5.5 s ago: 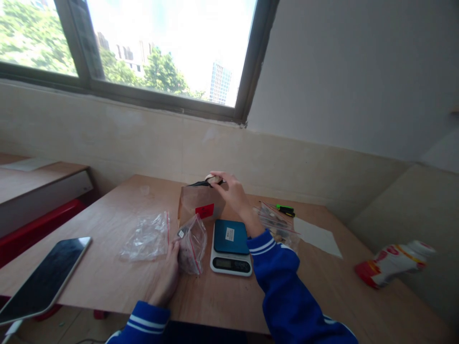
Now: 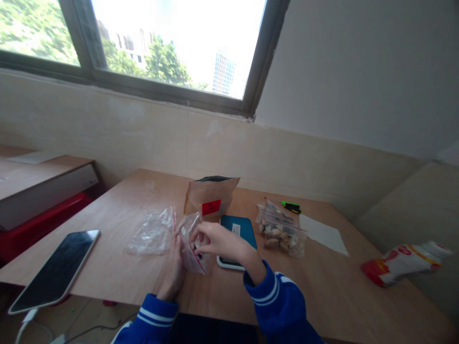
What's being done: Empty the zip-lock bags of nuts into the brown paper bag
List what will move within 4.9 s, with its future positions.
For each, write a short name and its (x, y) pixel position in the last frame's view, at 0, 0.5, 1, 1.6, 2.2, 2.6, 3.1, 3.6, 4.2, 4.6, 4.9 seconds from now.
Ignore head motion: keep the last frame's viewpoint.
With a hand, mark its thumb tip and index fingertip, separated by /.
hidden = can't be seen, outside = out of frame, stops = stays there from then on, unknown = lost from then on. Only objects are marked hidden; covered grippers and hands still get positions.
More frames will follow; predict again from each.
clear zip-lock bag with red seal: (194, 243) (193, 246) (191, 243) (165, 229) (156, 229) stops
zip-lock bag of brown and dark nuts: hidden hidden hidden (291, 238) (284, 242) (281, 255) (232, 283) (214, 274) stops
small dark nut piece: (199, 254) (225, 178) hidden hidden hidden hidden hidden hidden hidden hidden hidden
right hand: (196, 252)/(195, 244) (216, 174)/(224, 174) (198, 264)/(208, 228) (264, 238)/(262, 229) (275, 249)/(278, 235) (279, 264)/(282, 251) (245, 266)/(235, 258) (217, 278)/(217, 269) (213, 281)/(213, 275) (216, 281)/(215, 285) (219, 281)/(220, 288)

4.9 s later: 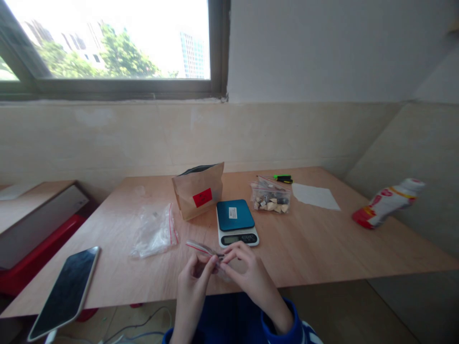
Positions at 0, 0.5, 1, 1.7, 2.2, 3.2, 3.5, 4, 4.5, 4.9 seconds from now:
zip-lock bag of brown and dark nuts: (214, 258) (218, 257) (242, 246) (209, 238) (192, 236) (188, 239) (189, 239) (189, 239) (191, 241) (194, 237)
left hand: (217, 259)/(215, 265) (223, 265)/(224, 265) (221, 269)/(220, 279) (197, 243)/(197, 232) (184, 238)/(192, 229) (179, 242)/(186, 233) (175, 243)/(185, 230) (177, 243)/(188, 232) (180, 243)/(191, 234) (186, 244)/(188, 238)
right hand: (221, 262)/(224, 268) (232, 253)/(232, 259) (270, 233)/(270, 236) (229, 238)/(223, 236) (201, 243)/(195, 241) (205, 196)/(192, 200) (192, 238)/(187, 243) (191, 236)/(188, 240) (197, 258)/(188, 252) (198, 236)/(195, 235)

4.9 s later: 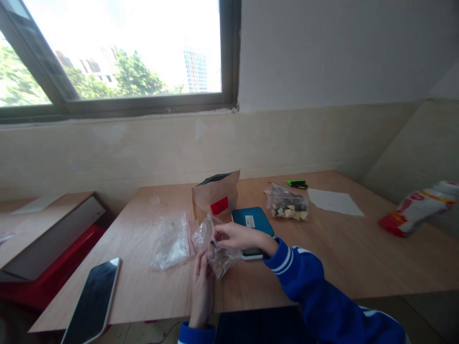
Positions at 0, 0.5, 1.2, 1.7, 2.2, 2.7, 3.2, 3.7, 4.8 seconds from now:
zip-lock bag of brown and dark nuts: (214, 247) (216, 247) (214, 244) (214, 243) (214, 245) (213, 245) (214, 245) (214, 245) (185, 239)
round brown nut: hidden (226, 233) (222, 166) hidden hidden hidden hidden hidden hidden
long tan nut piece: hidden hidden hidden hidden hidden (223, 196) (218, 179) hidden hidden
left hand: (205, 255)/(206, 248) (213, 259)/(208, 248) (209, 257)/(208, 250) (209, 257)/(205, 246) (206, 257)/(203, 243) (204, 256)/(204, 246) (204, 257)/(203, 245) (200, 257)/(202, 245) (192, 245)/(179, 234)
right hand: (217, 246)/(214, 246) (222, 242)/(220, 240) (227, 169)/(223, 163) (229, 211)/(219, 216) unknown

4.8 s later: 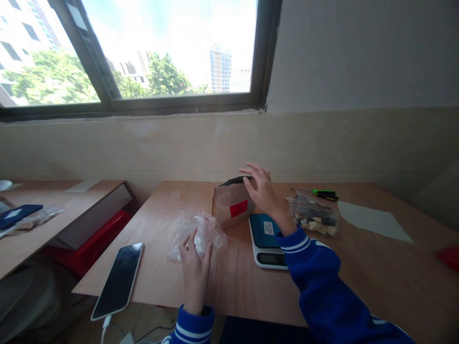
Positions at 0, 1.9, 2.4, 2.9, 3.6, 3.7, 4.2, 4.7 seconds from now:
zip-lock bag of brown and dark nuts: (202, 236) (189, 232) stops
zip-lock bag of pale nuts: (316, 218) (316, 218) (312, 221) (305, 226) (271, 266) (270, 261) (274, 259) (288, 252)
left hand: (209, 242)/(197, 230) (142, 258)/(111, 253) (142, 252)/(122, 250) (272, 295)/(274, 291) (290, 283)/(299, 297) (292, 283)/(297, 303) (293, 282)/(288, 305) (283, 293)/(281, 317)

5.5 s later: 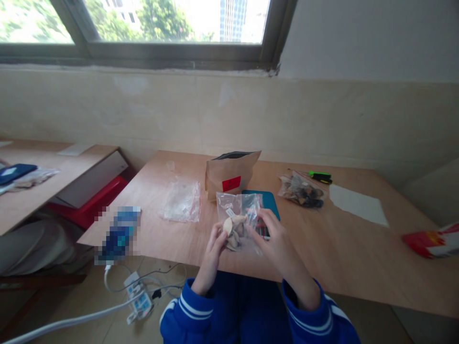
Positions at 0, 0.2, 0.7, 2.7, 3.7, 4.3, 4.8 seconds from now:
zip-lock bag of pale nuts: (239, 223) (238, 225) (234, 231) hidden (218, 221) stops
right hand: (248, 225)/(245, 216) (236, 229)/(233, 213) (229, 236)/(229, 224) (216, 217)/(216, 216) (240, 148)/(236, 147) (250, 142)/(241, 144) (245, 163)/(235, 165)

